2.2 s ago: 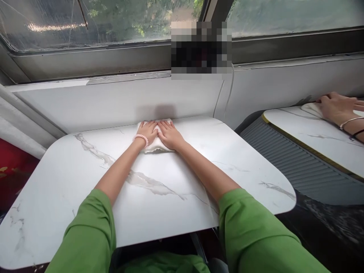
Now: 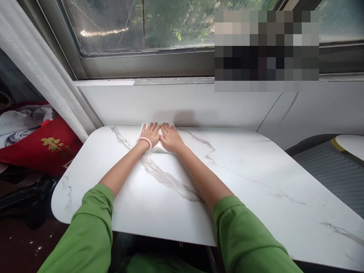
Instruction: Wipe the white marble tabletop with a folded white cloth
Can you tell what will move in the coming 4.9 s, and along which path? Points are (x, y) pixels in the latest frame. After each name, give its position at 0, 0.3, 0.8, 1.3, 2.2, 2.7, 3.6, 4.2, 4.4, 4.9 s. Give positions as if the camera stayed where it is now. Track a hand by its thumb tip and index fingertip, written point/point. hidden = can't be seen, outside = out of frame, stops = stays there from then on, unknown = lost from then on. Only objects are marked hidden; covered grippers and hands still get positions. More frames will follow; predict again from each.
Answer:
folded white cloth: (158, 140) (158, 148) (153, 214) (133, 187) (130, 142) (102, 190) (112, 139) (117, 142) (119, 151) (136, 188)
left hand: (157, 133)/(160, 125) (157, 144)/(160, 135) (144, 204)/(151, 182) (130, 177)/(133, 163) (128, 135)/(130, 130) (96, 182)/(100, 166) (111, 132)/(116, 127) (114, 136)/(118, 130) (115, 144)/(118, 136) (135, 180)/(136, 163)
right hand: (161, 135)/(161, 126) (160, 147)/(161, 135) (149, 213)/(145, 183) (129, 186)/(131, 163) (129, 138)/(129, 129) (95, 189)/(97, 166) (111, 135)/(115, 126) (115, 139)/(116, 129) (117, 147)/(117, 136) (137, 186)/(132, 166)

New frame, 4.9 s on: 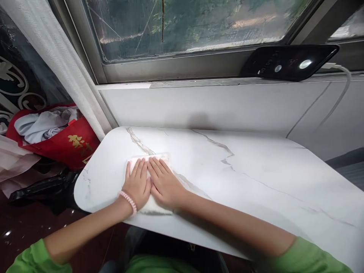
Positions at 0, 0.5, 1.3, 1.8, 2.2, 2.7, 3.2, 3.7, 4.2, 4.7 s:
folded white cloth: (150, 186) (157, 184) (162, 139) (186, 191) (209, 216) (206, 151) (207, 141) (242, 199) (288, 229) (259, 153)
left hand: (149, 178)/(150, 162) (157, 174)/(158, 160) (163, 134)/(163, 127) (192, 184)/(185, 163) (214, 211)/(209, 183) (209, 145)/(207, 133) (212, 136)/(211, 127) (256, 195)/(245, 172) (304, 228)/(290, 195) (265, 147)/(262, 135)
right hand: (150, 184)/(146, 165) (158, 180)/(154, 161) (164, 136)/(164, 126) (192, 186)/(184, 163) (213, 213)/(215, 184) (211, 145)/(206, 133) (215, 135)/(210, 126) (255, 195)/(246, 168) (301, 223)/(292, 188) (267, 147)/(256, 134)

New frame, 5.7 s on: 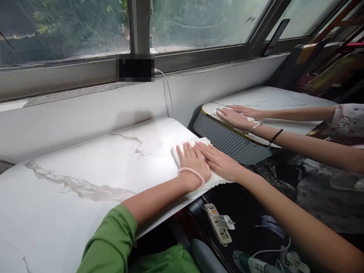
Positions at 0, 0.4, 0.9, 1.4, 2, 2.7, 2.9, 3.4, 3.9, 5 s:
folded white cloth: (199, 165) (188, 153) (165, 127) (162, 128) (182, 159) (161, 160) (149, 145) (142, 136) (146, 162) (121, 149)
left hand: (205, 161)/(194, 147) (191, 148)/(182, 137) (167, 123)/(163, 117) (165, 123)/(161, 117) (187, 153)/(180, 141) (162, 155)/(158, 144) (150, 142)/(148, 133) (143, 132)/(141, 126) (148, 157)/(145, 146) (118, 144)/(117, 137)
right hand: (204, 159)/(192, 146) (191, 146)/(180, 136) (169, 122)/(162, 116) (168, 122)/(160, 116) (189, 153)/(179, 140) (164, 154)/(156, 143) (152, 140)/(147, 132) (146, 131)/(141, 125) (149, 156)/(146, 145) (119, 145)/(117, 136)

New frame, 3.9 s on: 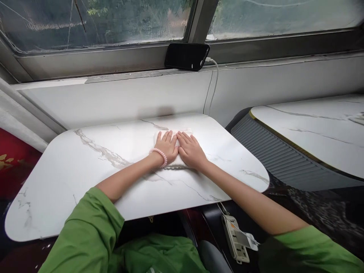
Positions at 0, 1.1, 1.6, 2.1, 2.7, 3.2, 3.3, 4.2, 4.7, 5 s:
folded white cloth: (173, 151) (150, 134) (148, 132) (144, 184) (121, 152) (118, 138) (118, 140) (84, 184) (84, 142) (81, 141)
left hand: (177, 146)/(176, 135) (149, 128)/(148, 121) (147, 127)/(148, 121) (146, 178)/(145, 162) (118, 145)/(119, 136) (115, 132)/(118, 126) (115, 134)/(118, 128) (78, 176)/(83, 163) (84, 136)/(89, 130) (78, 136)/(82, 131)
right hand: (179, 146)/(176, 135) (150, 129)/(149, 121) (149, 128)/(148, 121) (146, 183)/(142, 162) (118, 147)/(119, 136) (117, 133)/(117, 124) (116, 136)/(117, 127) (79, 181)/(80, 162) (82, 137)/(87, 128) (76, 137)/(80, 128)

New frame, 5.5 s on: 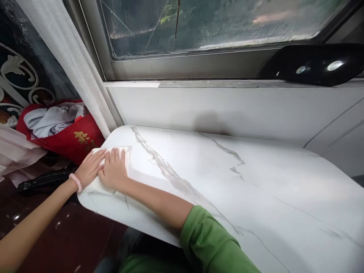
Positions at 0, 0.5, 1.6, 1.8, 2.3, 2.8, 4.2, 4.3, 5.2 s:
folded white cloth: (108, 171) (102, 179) (137, 151) (142, 175) (190, 172) (213, 150) (216, 154) hidden hidden
left hand: (102, 165)/(108, 154) (97, 172)/(102, 159) (134, 145)/(138, 138) (139, 167)/(144, 156) (185, 163)/(184, 152) (210, 144)/(206, 135) (214, 147)/(210, 138) unknown
right hand: (100, 168)/(108, 152) (95, 176)/(102, 158) (135, 148)/(138, 136) (141, 173)/(143, 154) (275, 81)/(304, 56) (288, 67)/(330, 36) (297, 64)/(331, 35) (296, 65)/(330, 35) (342, 48)/(333, 35)

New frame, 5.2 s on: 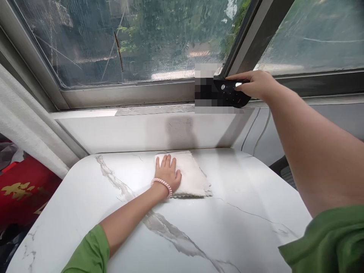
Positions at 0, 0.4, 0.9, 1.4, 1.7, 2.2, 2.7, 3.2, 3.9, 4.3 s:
folded white cloth: hidden hidden (178, 176) (186, 191) (219, 264) (213, 192) (204, 162) (276, 251) (280, 204) (245, 164)
right hand: (235, 88)/(228, 79) (240, 83)/(235, 75) (178, 163)/(169, 158) (185, 177)/(177, 166) (217, 237)/(203, 210) (214, 178)/(205, 166) (210, 153)/(204, 146) (284, 229)/(262, 202) (285, 192)/(268, 175) (250, 154)/(241, 147)

